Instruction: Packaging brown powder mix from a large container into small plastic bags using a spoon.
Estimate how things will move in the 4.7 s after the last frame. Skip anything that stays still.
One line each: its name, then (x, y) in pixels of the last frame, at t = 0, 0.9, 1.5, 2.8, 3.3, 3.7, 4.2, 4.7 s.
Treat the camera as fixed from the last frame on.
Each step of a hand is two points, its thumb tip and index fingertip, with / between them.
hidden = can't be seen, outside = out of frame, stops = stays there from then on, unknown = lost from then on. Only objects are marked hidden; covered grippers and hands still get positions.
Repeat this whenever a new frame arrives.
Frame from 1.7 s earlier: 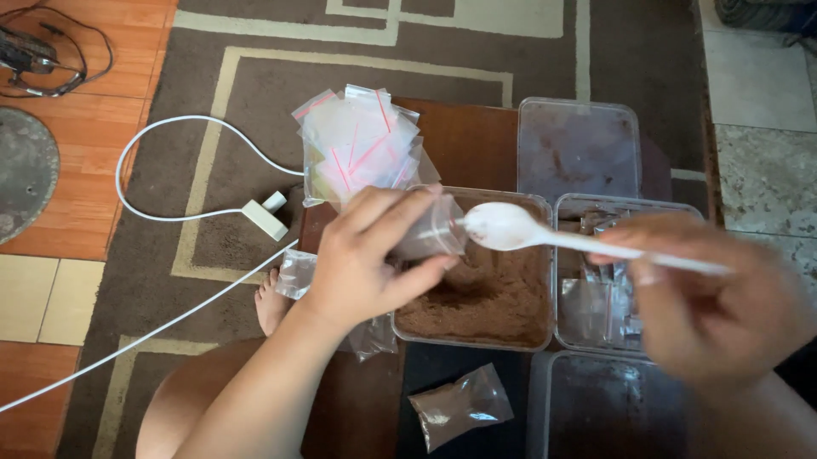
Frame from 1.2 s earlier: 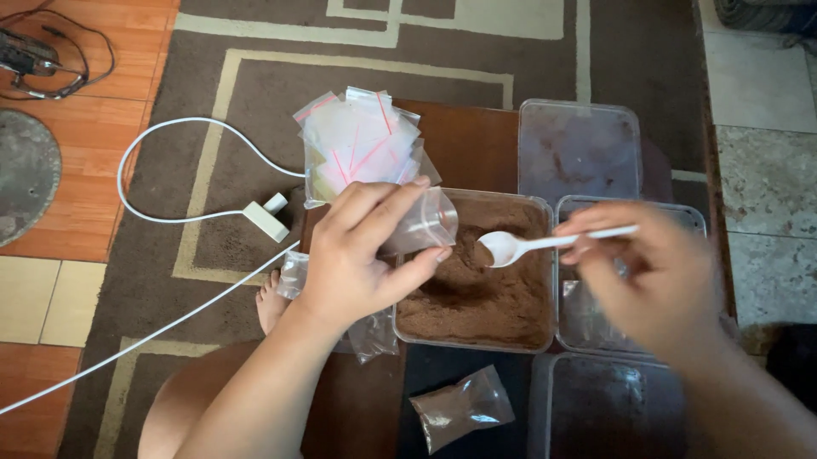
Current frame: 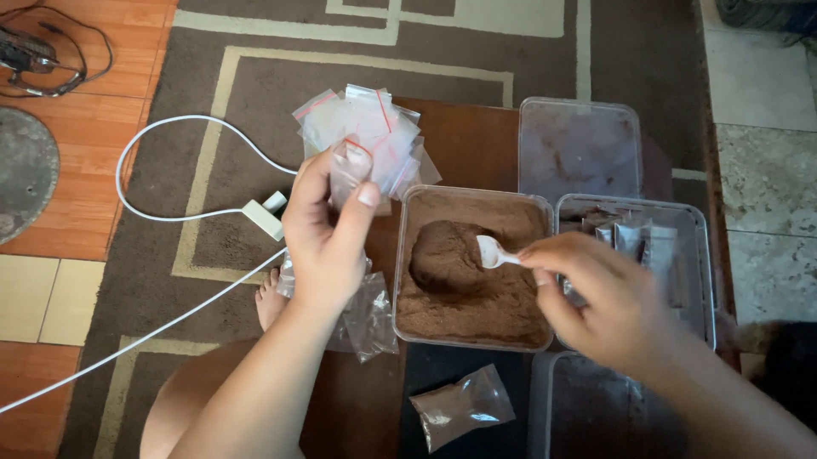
white plastic spoon: (517, 259) (543, 244) (572, 225) (502, 263) (597, 221) (561, 249) (529, 261) (612, 219)
small clear zip bag: (349, 177) (435, 232) (424, 217) (419, 212) (428, 220) (440, 241) (432, 223) (432, 227)
left hand: (370, 195)/(352, 150) (460, 254)/(448, 191) (448, 244)/(431, 182) (443, 239)/(421, 178) (450, 246)/(433, 186) (459, 265)/(453, 204) (455, 250)/(436, 187) (453, 250)/(436, 194)
right hand: (538, 272)/(527, 257) (596, 269)/(596, 245) (607, 226)/(614, 200) (526, 293)/(508, 264) (654, 217)/(671, 172) (597, 258)/(608, 228) (542, 271)/(531, 241) (680, 212)/(701, 167)

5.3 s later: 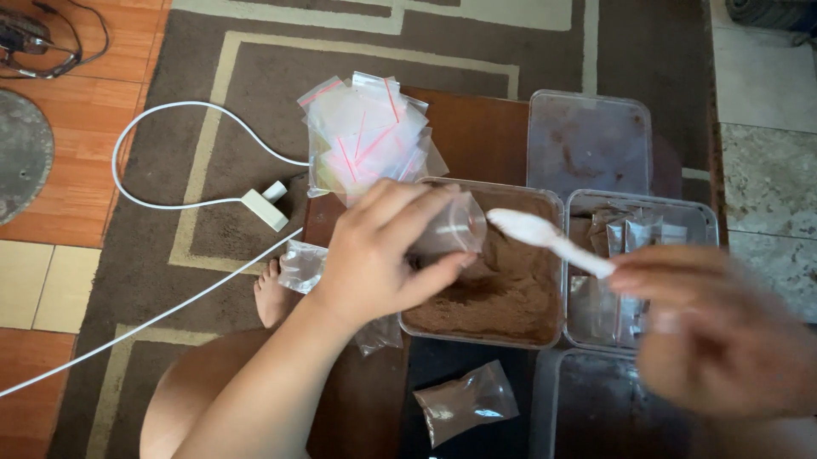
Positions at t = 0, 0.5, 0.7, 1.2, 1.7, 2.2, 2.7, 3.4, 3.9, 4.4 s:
white plastic spoon: (568, 250) (506, 262) (531, 258) (502, 272) (545, 247) (632, 213) (628, 246) (552, 236) (620, 213) (596, 241)
small clear zip bag: (448, 228) (330, 174) (378, 180) (386, 187) (411, 193) (449, 223) (441, 216) (437, 212) (451, 226) (455, 231)
left hand: (468, 253)/(455, 189) (339, 199)/(334, 131) (403, 210)/(378, 135) (414, 218)/(382, 146) (437, 223)/(416, 156) (473, 247)/(457, 186) (467, 244)/(447, 178) (464, 240)/(443, 173) (470, 249)/(456, 187) (473, 255)/(462, 193)
right hand: (658, 312)/(633, 278) (532, 299)/(513, 279) (557, 277)/(547, 267) (522, 321)/(503, 296) (572, 257)/(555, 233) (714, 205)/(743, 163) (707, 263)/(731, 254) (577, 241)/(578, 224) (694, 206)/(729, 176) (686, 272)/(698, 264)

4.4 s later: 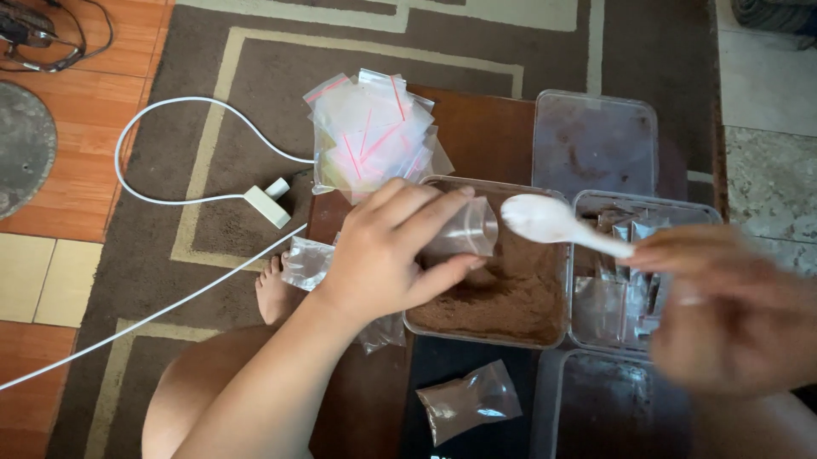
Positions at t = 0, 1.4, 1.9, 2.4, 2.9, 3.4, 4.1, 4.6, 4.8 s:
white plastic spoon: (600, 242) (636, 245) (641, 262) (551, 249) (584, 231) (628, 223) (548, 249) (628, 207) (626, 215)
small clear zip bag: (460, 231) (467, 240) (454, 221) (389, 172) (422, 195) (458, 235) (324, 172) (441, 210) (457, 229)
left hand: (477, 255)/(468, 192) (485, 270)/(479, 202) (474, 255)/(466, 187) (408, 197)/(394, 148) (447, 222)/(432, 166) (476, 262)/(466, 200) (272, 157)/(334, 121) (465, 241)/(448, 175) (477, 256)/(464, 194)
right hand: (690, 275)/(703, 266) (701, 238)/(753, 204) (694, 282)/(679, 264) (563, 258)/(571, 223) (609, 235)/(625, 206) (682, 217)/(724, 185) (564, 262)/(567, 239) (684, 208)/(709, 172) (683, 216)/(720, 185)

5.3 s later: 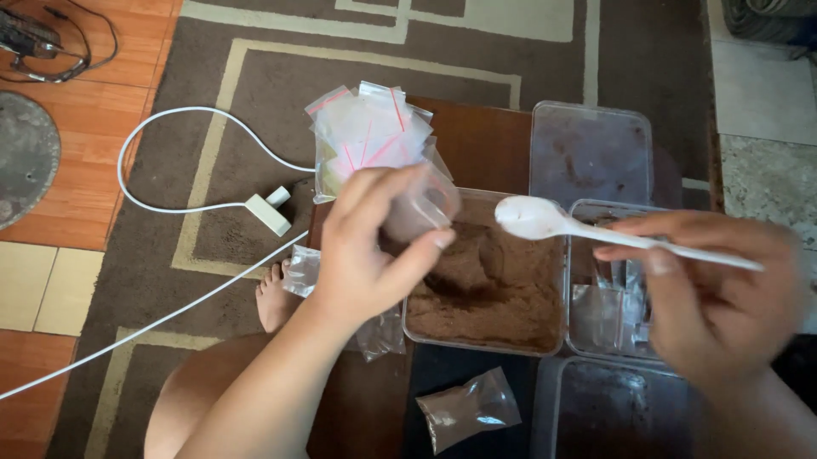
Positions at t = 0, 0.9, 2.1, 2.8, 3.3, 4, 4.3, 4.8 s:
white plastic spoon: (613, 237) (593, 235) (617, 216) (628, 240) (567, 247) (521, 266) (646, 230) (499, 260)
small clear zip bag: (420, 207) (450, 238) (422, 201) (431, 210) (411, 198) (460, 245) (409, 198) (310, 166)
left hand: (446, 235)/(422, 168) (467, 262)/(458, 206) (445, 229)/(431, 176) (456, 239)/(442, 179) (438, 224)/(414, 162) (482, 267)/(472, 210) (436, 225)/(424, 172) (347, 167)/(330, 132)
right hand: (653, 249)/(700, 219) (637, 238)/(658, 215) (675, 215)/(698, 190) (673, 247)/(719, 234) (586, 253)/(598, 233) (574, 305)/(598, 304) (708, 247)/(732, 221) (552, 295)/(529, 280)

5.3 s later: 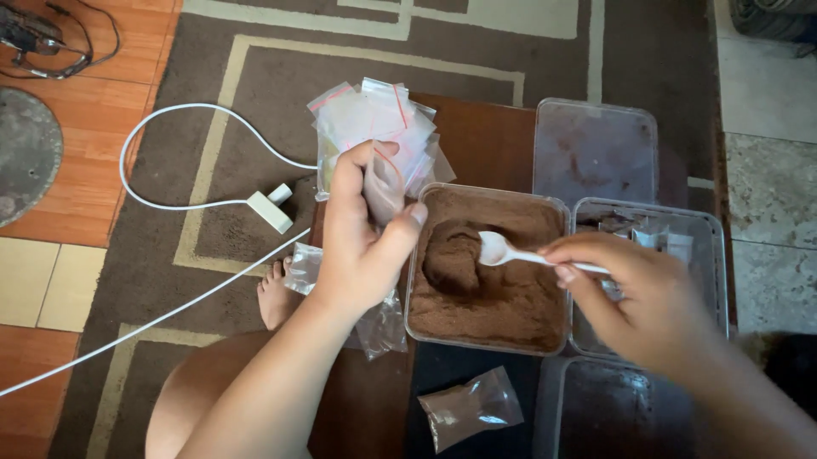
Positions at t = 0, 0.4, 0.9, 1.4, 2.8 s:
white plastic spoon: (539, 259) (608, 217) (523, 257) (544, 257) (539, 276)
small clear zip bag: (384, 187) (437, 214) (451, 226) (434, 210) (289, 208)
left hand: (412, 218)/(390, 152) (452, 238)/(443, 181) (466, 249)/(459, 188) (458, 239)/(439, 173) (315, 219)/(308, 143)
right hand: (566, 276)/(554, 255) (673, 217)/(669, 200) (583, 294)/(581, 292) (561, 263)/(554, 243) (564, 292)/(553, 272)

